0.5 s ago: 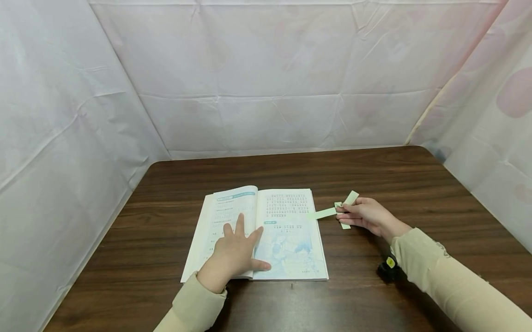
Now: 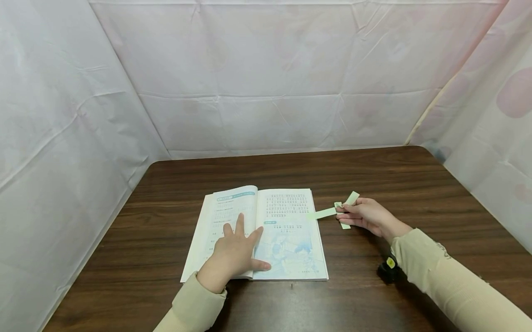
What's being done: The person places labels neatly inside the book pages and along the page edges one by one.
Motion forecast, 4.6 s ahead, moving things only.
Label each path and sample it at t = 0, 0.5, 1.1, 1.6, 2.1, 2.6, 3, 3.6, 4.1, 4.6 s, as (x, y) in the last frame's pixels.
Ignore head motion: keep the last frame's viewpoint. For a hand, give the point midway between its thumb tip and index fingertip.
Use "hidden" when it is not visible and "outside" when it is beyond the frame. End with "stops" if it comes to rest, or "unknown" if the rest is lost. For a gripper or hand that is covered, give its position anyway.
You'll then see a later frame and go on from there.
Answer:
pale green sticky label: (349, 201) (349, 202) (350, 202) (351, 202) (350, 200) (343, 206) (330, 210) (333, 225) (331, 225) (320, 228)
right hand: (342, 208) (342, 208) (343, 209) (343, 206) (351, 202) (345, 199) (331, 209) (325, 220) (320, 221) (313, 226)

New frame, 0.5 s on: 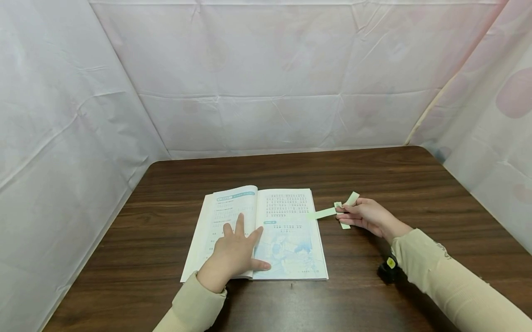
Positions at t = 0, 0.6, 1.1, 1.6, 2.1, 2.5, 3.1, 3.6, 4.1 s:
pale green sticky label: (349, 202) (349, 202) (350, 202) (350, 200) (343, 205) (330, 209) (333, 225) (331, 225) (320, 228)
right hand: (342, 208) (342, 209) (343, 206) (351, 202) (345, 199) (331, 209) (325, 220) (320, 221) (313, 226)

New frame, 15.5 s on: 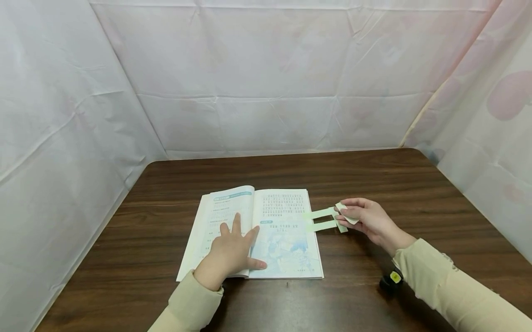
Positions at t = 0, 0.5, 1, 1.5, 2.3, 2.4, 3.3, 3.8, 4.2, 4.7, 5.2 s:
pale green sticky label: (347, 214) (348, 214) (342, 226) (332, 232) (320, 240) stops
right hand: (340, 208) (340, 207) (328, 216) (318, 229) (311, 239) stops

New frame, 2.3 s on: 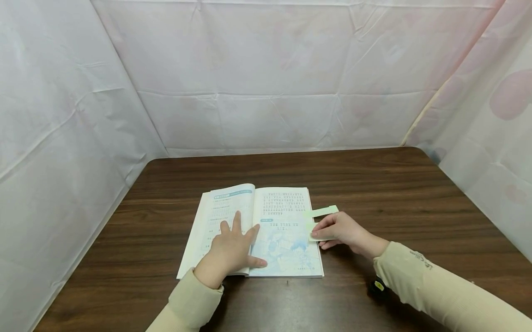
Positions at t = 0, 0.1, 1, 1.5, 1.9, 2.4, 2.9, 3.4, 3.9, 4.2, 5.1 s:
right hand: (312, 238) (311, 238) (310, 238) (311, 239) (311, 237) (311, 240) (312, 238) (318, 231) (330, 211) (335, 213) (342, 232)

